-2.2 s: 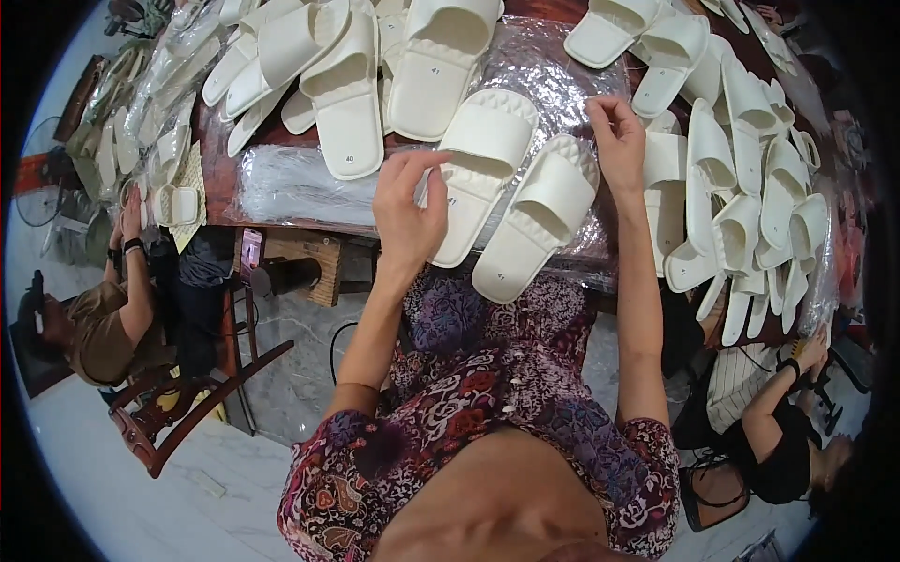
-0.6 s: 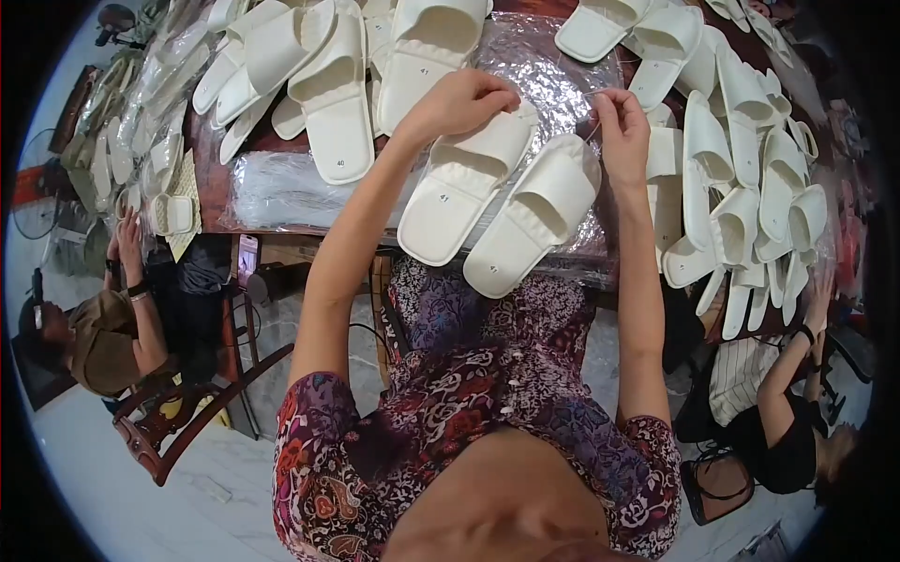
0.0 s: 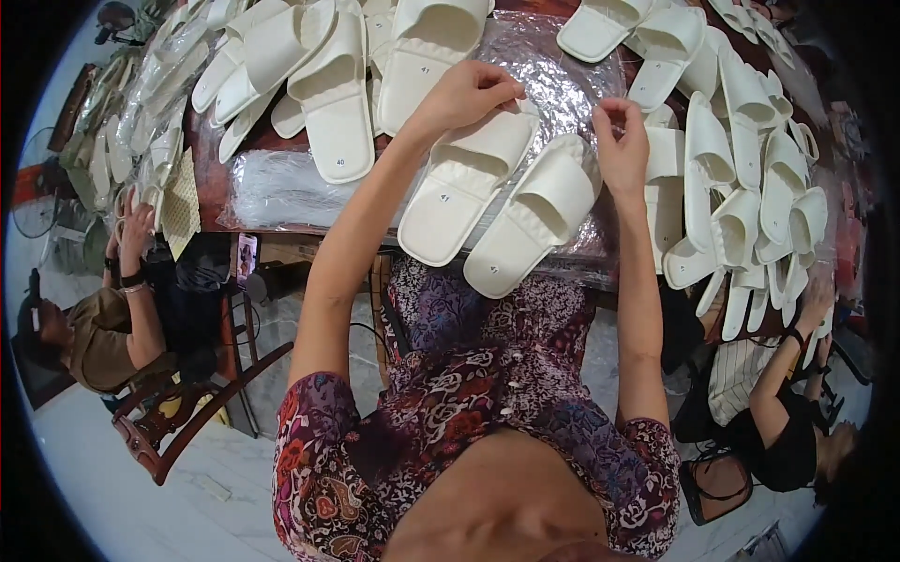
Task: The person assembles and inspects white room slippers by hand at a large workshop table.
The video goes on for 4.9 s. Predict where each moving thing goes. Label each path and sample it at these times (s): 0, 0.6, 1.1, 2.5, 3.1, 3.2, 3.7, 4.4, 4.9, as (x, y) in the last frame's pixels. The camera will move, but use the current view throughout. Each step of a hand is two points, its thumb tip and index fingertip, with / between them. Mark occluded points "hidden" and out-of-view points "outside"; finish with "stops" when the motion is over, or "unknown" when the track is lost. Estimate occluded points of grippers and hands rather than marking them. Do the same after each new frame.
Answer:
white slide slipper: (465, 183) (467, 181) (466, 178) (508, 186) (563, 179) (597, 178) (757, 165) (762, 155) (782, 178)
white slide slipper: (536, 215) (536, 215) (535, 217) (590, 162) (657, 147) (699, 152) (803, 176) (808, 187) (822, 209)
left hand: (520, 92)/(520, 101) (528, 95)/(520, 97) (476, 116)/(475, 93) (454, 169)/(462, 148) (452, 175)/(465, 155) (447, 176)/(460, 158) (445, 174)/(458, 157) (454, 176)/(465, 160) (458, 173)/(467, 157)
right hand: (592, 110)/(592, 107) (547, 104)/(550, 100) (587, 141)/(594, 128) (538, 178)/(564, 159) (594, 173)/(603, 149) (629, 177)/(643, 133) (780, 158)/(778, 158) (777, 148)/(789, 163) (762, 169)/(785, 166)

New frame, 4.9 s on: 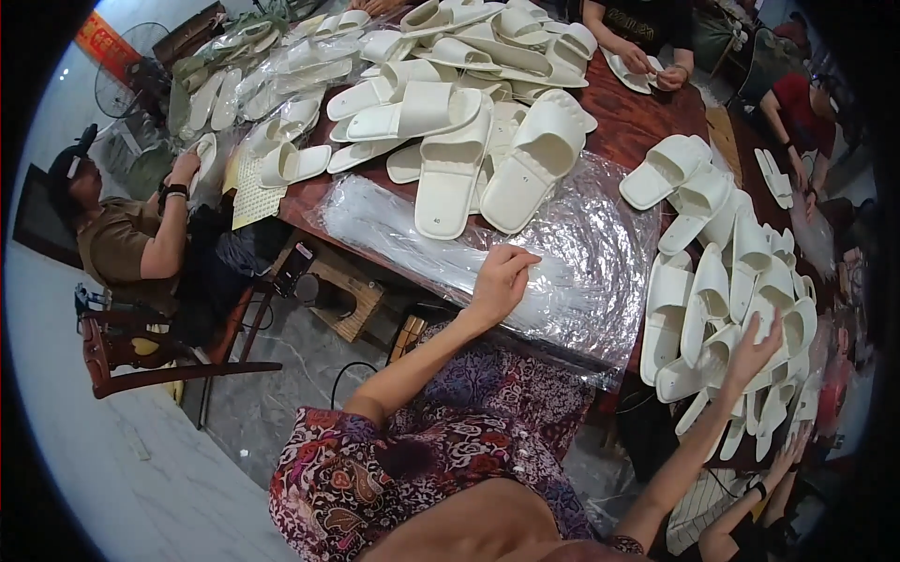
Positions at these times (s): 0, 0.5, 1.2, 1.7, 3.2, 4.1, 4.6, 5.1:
white slide slipper: hidden (380, 87) (380, 87) (327, 118) (595, 228) (606, 309) (611, 302) (611, 304)
white slide slipper: hidden hidden hidden hidden hidden (553, 256) (550, 282) (552, 289)
left hand: (522, 269)/(534, 258) (439, 146)/(430, 128) (405, 117)/(397, 105) (330, 117)/(303, 116) (586, 214)/(570, 169) (524, 252)/(532, 235) (526, 286)/(521, 241) (523, 306)/(520, 267)
right hand: (758, 314)/(779, 311) (593, 305)/(592, 294) (589, 314)/(588, 302) (591, 313)/(589, 302) (606, 309)/(614, 292) (619, 321)/(634, 309) (628, 310)/(637, 294) (622, 319)/(646, 302)

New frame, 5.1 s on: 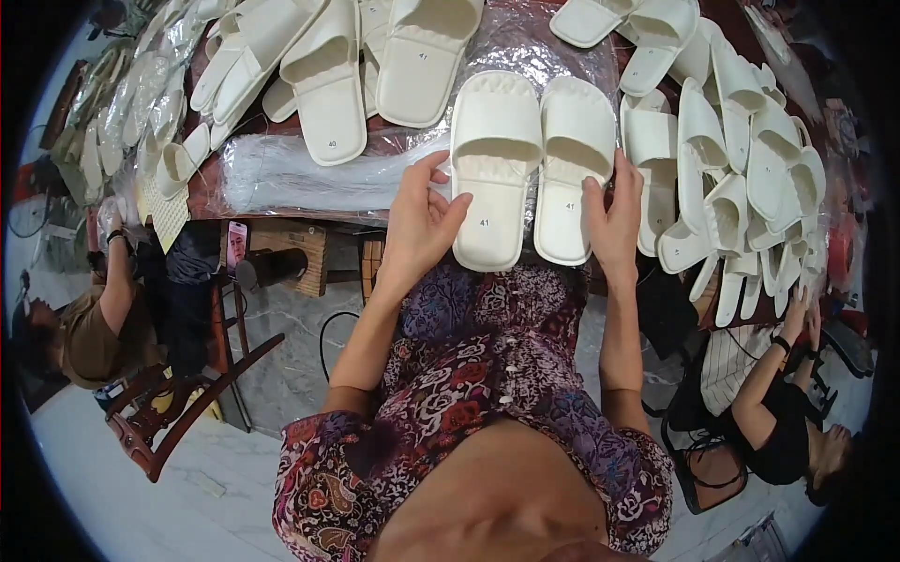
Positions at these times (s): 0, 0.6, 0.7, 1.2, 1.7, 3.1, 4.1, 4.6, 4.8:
white slide slipper: (574, 169) (577, 160) (579, 161) (577, 159) (578, 161) (574, 193) (579, 188) (577, 180) (579, 177)
white slide slipper: (494, 170) (497, 166) (499, 166) (496, 162) (496, 161) (508, 170) stops
left hand: (465, 201)/(446, 156) (491, 191)/(495, 175) (496, 193)/(502, 176) (529, 194)/(535, 178) (523, 188)/(522, 180) (480, 144)/(498, 103) (471, 154)/(496, 109) (479, 157)/(497, 109) (484, 157)/(499, 109)
right hand: (593, 181)/(617, 154) (552, 200)/(549, 179) (552, 197)/(552, 180) (550, 189)/(553, 179) (546, 189)/(550, 182) (591, 180)/(594, 132) (597, 174)/(607, 148) (594, 171)/(601, 139) unknown

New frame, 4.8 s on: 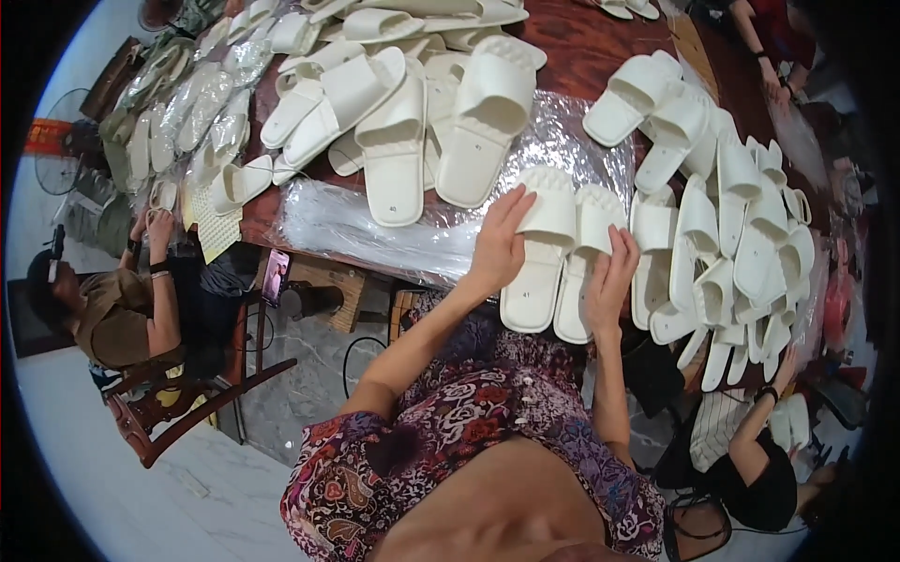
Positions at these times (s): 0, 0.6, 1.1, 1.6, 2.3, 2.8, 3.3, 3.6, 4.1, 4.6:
white slide slipper: (589, 256) (594, 249) (596, 241) (596, 243) (599, 245) (606, 249) (607, 242) (674, 246) (794, 276) (806, 265)
white slide slipper: (537, 247) (539, 247) (540, 247) (537, 243) (542, 246) (546, 251) (540, 253) (607, 267) (763, 269) (770, 245)

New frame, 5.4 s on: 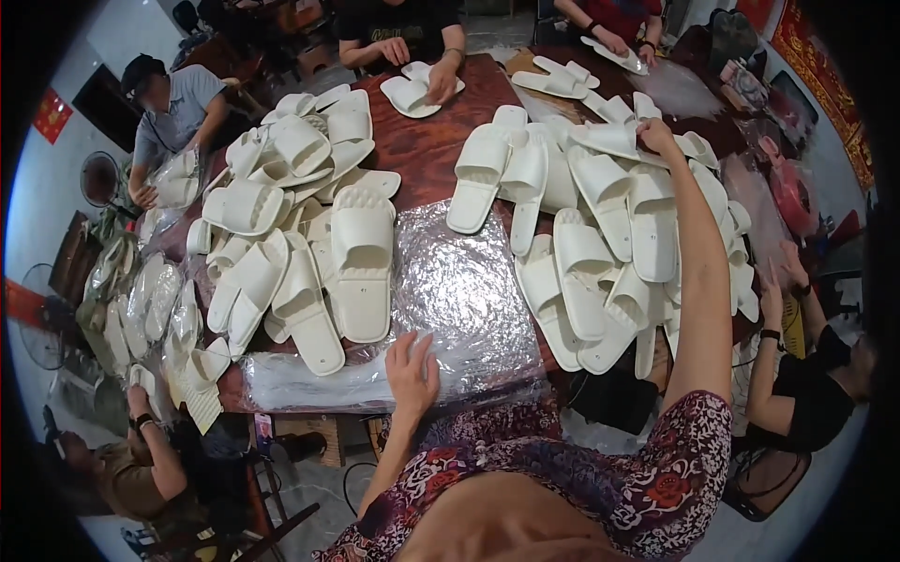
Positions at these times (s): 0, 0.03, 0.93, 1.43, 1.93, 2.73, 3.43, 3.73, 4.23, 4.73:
white slide slipper: hidden hidden hidden (192, 302) (192, 302) (186, 275) (195, 258) (164, 262) (133, 303) (371, 379)
white slide slipper: hidden hidden hidden hidden hidden (211, 254) (218, 250) (199, 260) (218, 311) (348, 364)
left hand: (426, 360)/(425, 341) (431, 358)/(430, 339) (430, 347)/(424, 329) (378, 347)/(371, 329) (292, 349)/(280, 334) (211, 281)/(196, 279) (187, 260)/(188, 265) (150, 264)/(154, 261) (101, 316)/(111, 295) (405, 358)/(384, 329)
right hand: (626, 129)/(626, 129) (635, 134)/(635, 135) (516, 268)/(511, 263) (430, 370)/(420, 337) (433, 369)/(422, 337) (431, 371)/(422, 338) (425, 375)/(417, 341) (427, 375)/(418, 342) (430, 364)/(425, 337) (465, 357)/(466, 326)

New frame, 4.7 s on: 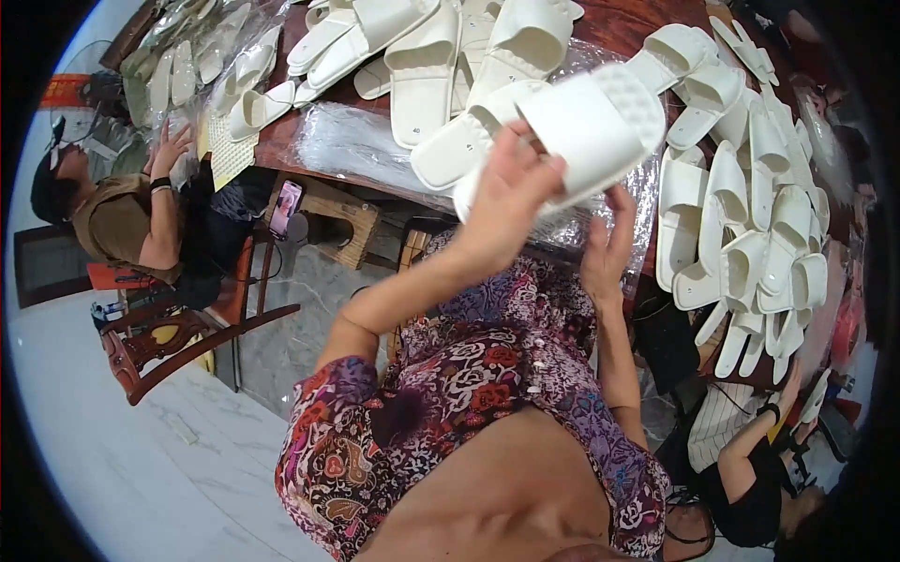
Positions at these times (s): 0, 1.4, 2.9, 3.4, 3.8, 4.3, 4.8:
white slide slipper: (565, 140) (599, 201) (623, 181) (627, 180) (625, 186) (623, 199) (616, 202)
white slide slipper: (471, 136) (507, 149) (556, 178) (553, 176) (554, 179) (550, 182) (532, 179)
left hand: (561, 161)/(543, 121) (477, 129)/(473, 120) (523, 180)/(535, 164) (531, 198)/(542, 183) (529, 166)/(531, 135) (521, 164)/(531, 129) (504, 159)/(514, 130)
right hand: (593, 212)/(608, 181) (623, 214)/(627, 199) (590, 219)/(601, 213) (587, 223)/(594, 224) (623, 212)/(638, 202) (642, 216)/(647, 185) (636, 213)/(642, 185)

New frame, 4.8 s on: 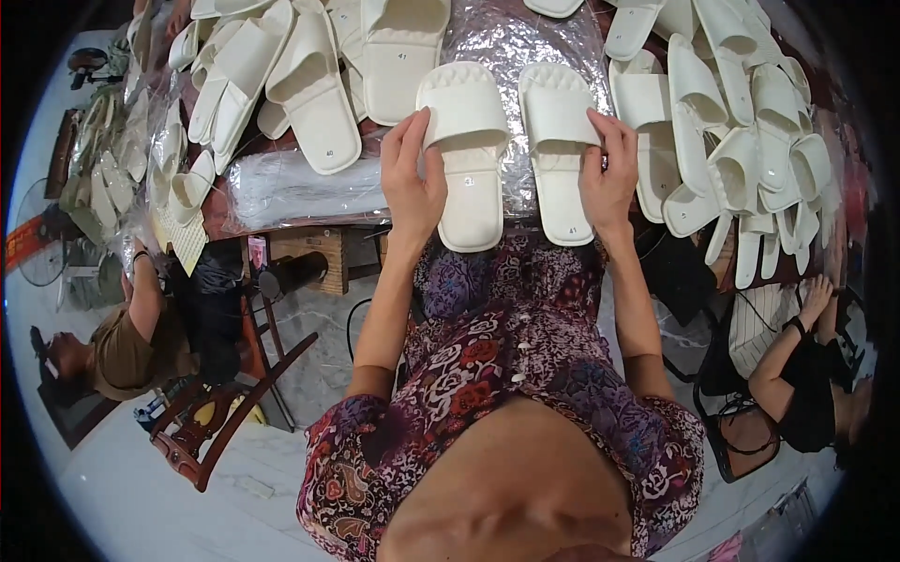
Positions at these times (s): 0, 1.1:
left hand: (429, 145)/(426, 111) (507, 190)/(516, 179)
right hand: (595, 146)/(591, 114) (534, 190)/(540, 179)

